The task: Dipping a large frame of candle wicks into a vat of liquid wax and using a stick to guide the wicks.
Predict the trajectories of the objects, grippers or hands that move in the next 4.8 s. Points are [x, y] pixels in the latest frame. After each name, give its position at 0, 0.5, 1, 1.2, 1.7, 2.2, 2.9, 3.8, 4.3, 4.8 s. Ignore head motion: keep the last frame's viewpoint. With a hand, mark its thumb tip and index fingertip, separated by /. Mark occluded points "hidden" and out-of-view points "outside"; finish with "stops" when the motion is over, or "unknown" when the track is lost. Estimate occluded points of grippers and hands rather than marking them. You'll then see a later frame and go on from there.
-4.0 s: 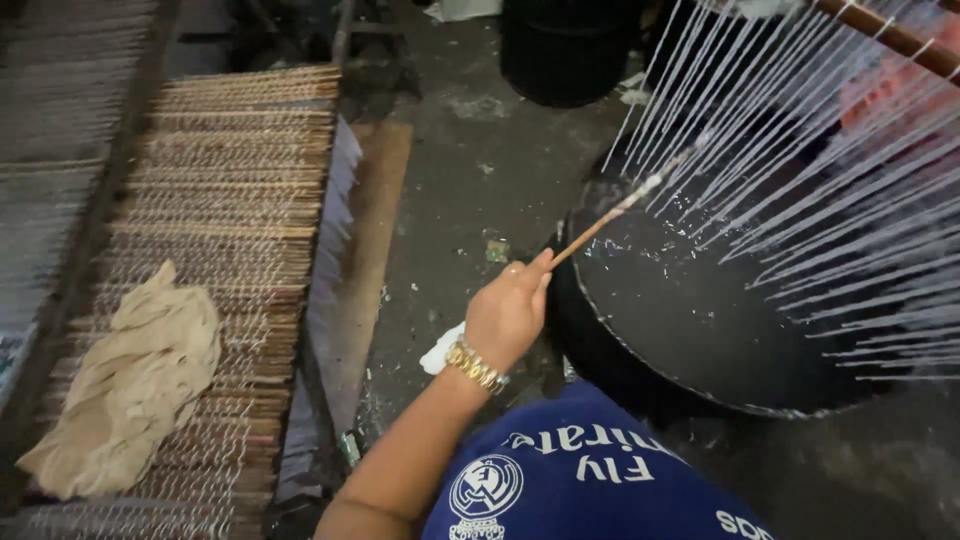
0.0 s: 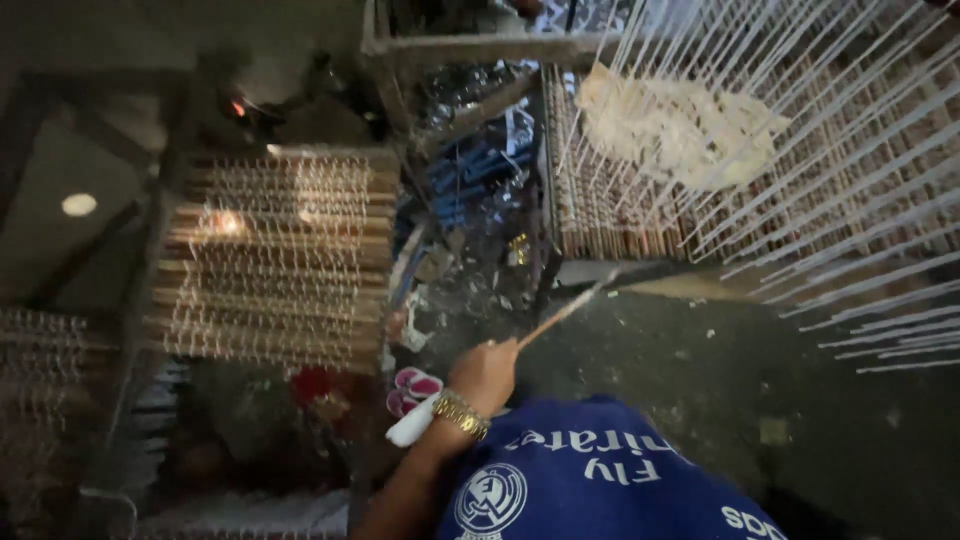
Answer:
wax-coated wooden stick: [552, 321] [500, 248] [501, 180] [508, 147] [510, 109] [517, 134] [514, 166] [522, 111] [556, 75] [620, 124]
left hand: [519, 354]/[515, 351] [456, 281]/[464, 272] [455, 214]/[466, 209] [464, 175]/[474, 163] [471, 132]/[479, 115] [475, 152]/[483, 140] [473, 178]/[480, 171] [492, 118]/[507, 107] [543, 80]/[538, 91] [582, 128]/[581, 126]

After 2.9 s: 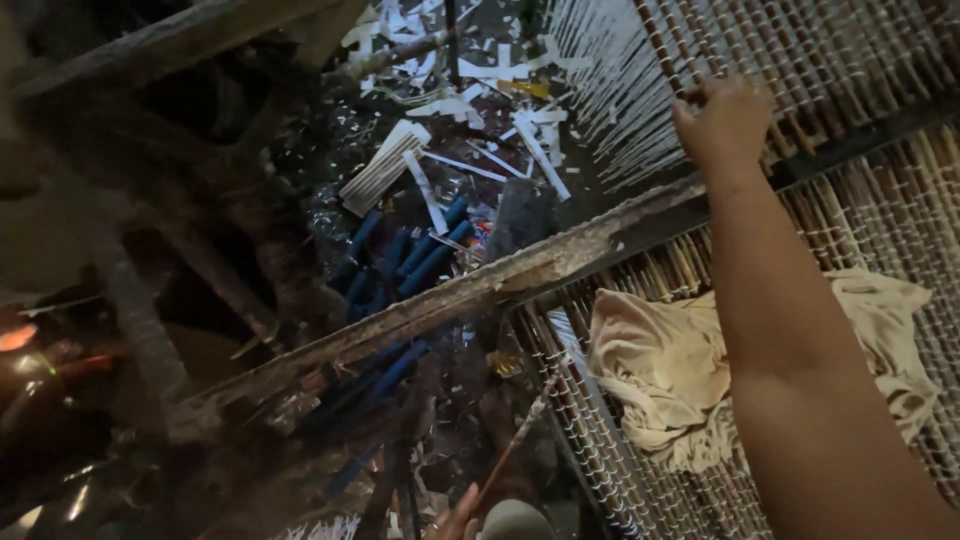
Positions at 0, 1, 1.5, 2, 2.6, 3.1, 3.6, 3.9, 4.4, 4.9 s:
wax-coated wooden stick: [518, 438] [530, 465] [615, 518] outside outside outside outside outside outside outside
left hand: [479, 523]/[474, 478] [490, 511]/[502, 464] [592, 536]/[581, 531] outside outside outside outside outside outside outside
right hand: [678, 96]/[691, 105] [701, 112]/[712, 99] unknown

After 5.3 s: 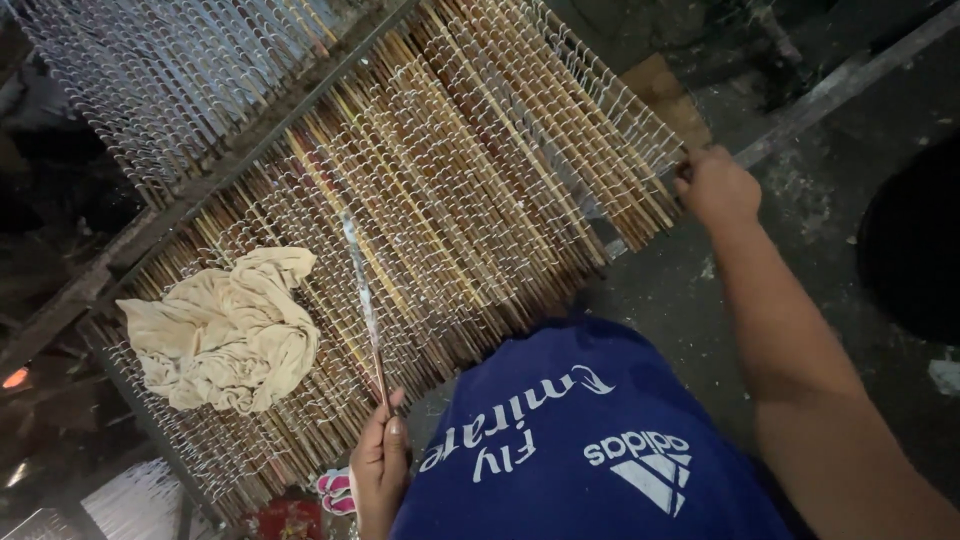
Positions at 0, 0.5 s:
bunch of rods with hanging wicks: [607, 87] [589, 81]
right hand: [679, 178]/[687, 172] [637, 159]/[643, 158]

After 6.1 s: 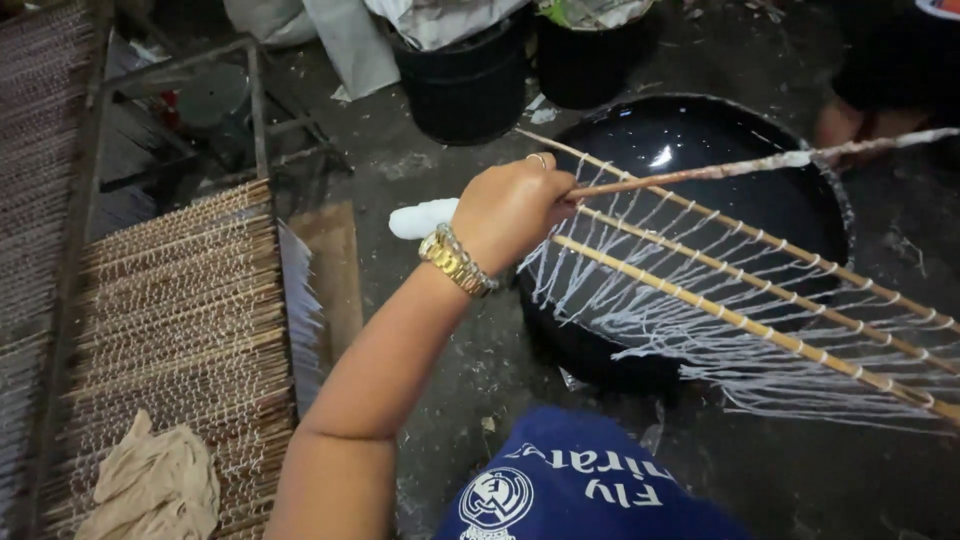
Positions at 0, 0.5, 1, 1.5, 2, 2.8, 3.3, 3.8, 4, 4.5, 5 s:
wax-coated wooden stick: [698, 174] [778, 231] [840, 262] [927, 251] outside [665, 164] [425, 331] [440, 414] [438, 428] [441, 445] [486, 336]
bunch of rods with hanging wicks: hidden [757, 294] [767, 285] [765, 254] [746, 189] [778, 129] [668, 212] [640, 240] [644, 237] [672, 191] [659, 200]
left hand: [570, 214]/[563, 209] [657, 239]/[660, 238] [692, 236]/[695, 252] [750, 256]/[783, 225] [865, 272]/[943, 241] [609, 232]/[651, 182] [449, 385]/[450, 372] [454, 460]/[454, 465] [453, 475]/[457, 465] [455, 480]/[451, 491] [484, 393]/[488, 386]

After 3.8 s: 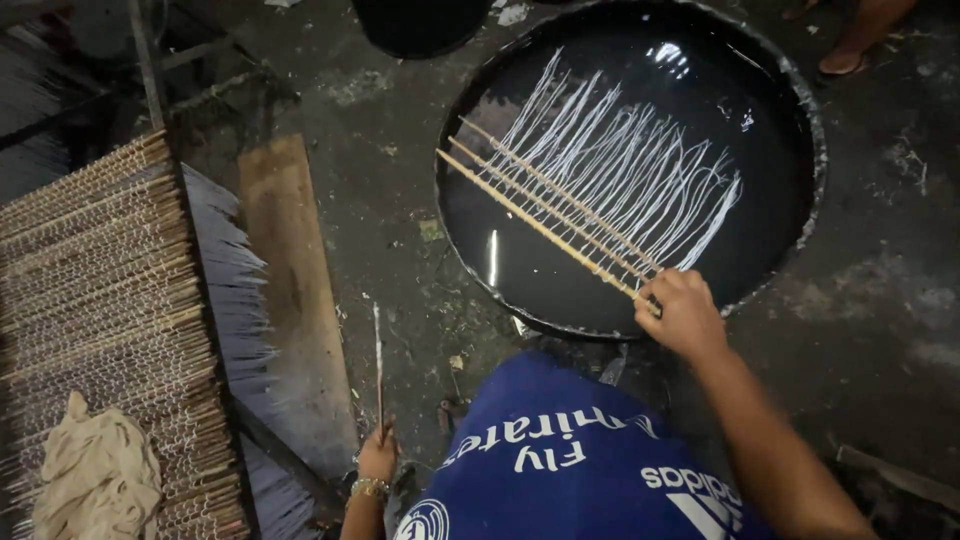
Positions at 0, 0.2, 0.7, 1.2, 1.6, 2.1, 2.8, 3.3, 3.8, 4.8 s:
wax-coated wooden stick: [379, 378] [380, 390] [385, 404] [412, 306] [469, 264] [416, 298] [406, 310] [375, 320] [486, 248] [567, 269]
bunch of rods with hanging wicks: [578, 195] [579, 193] [609, 139] [597, 148] [593, 153] [589, 153] [592, 155] [581, 148] [637, 94] outside
left hand: [392, 424]/[397, 424] [395, 435]/[402, 423] [397, 438]/[398, 445] [407, 369]/[417, 357] [445, 328]/[450, 315] [408, 363]/[415, 352] [401, 376]/[405, 367] [370, 388]/[379, 376] [437, 312]/[453, 291] [501, 306]/[518, 291]
right hand: [641, 307]/[645, 300] [651, 300]/[656, 292] [721, 217]/[731, 203] [701, 232]/[704, 218] [688, 238]/[691, 225] [686, 238]/[685, 226] [678, 235]/[681, 226] [662, 235]/[667, 225] [786, 165]/[792, 144] [955, 12]/outside

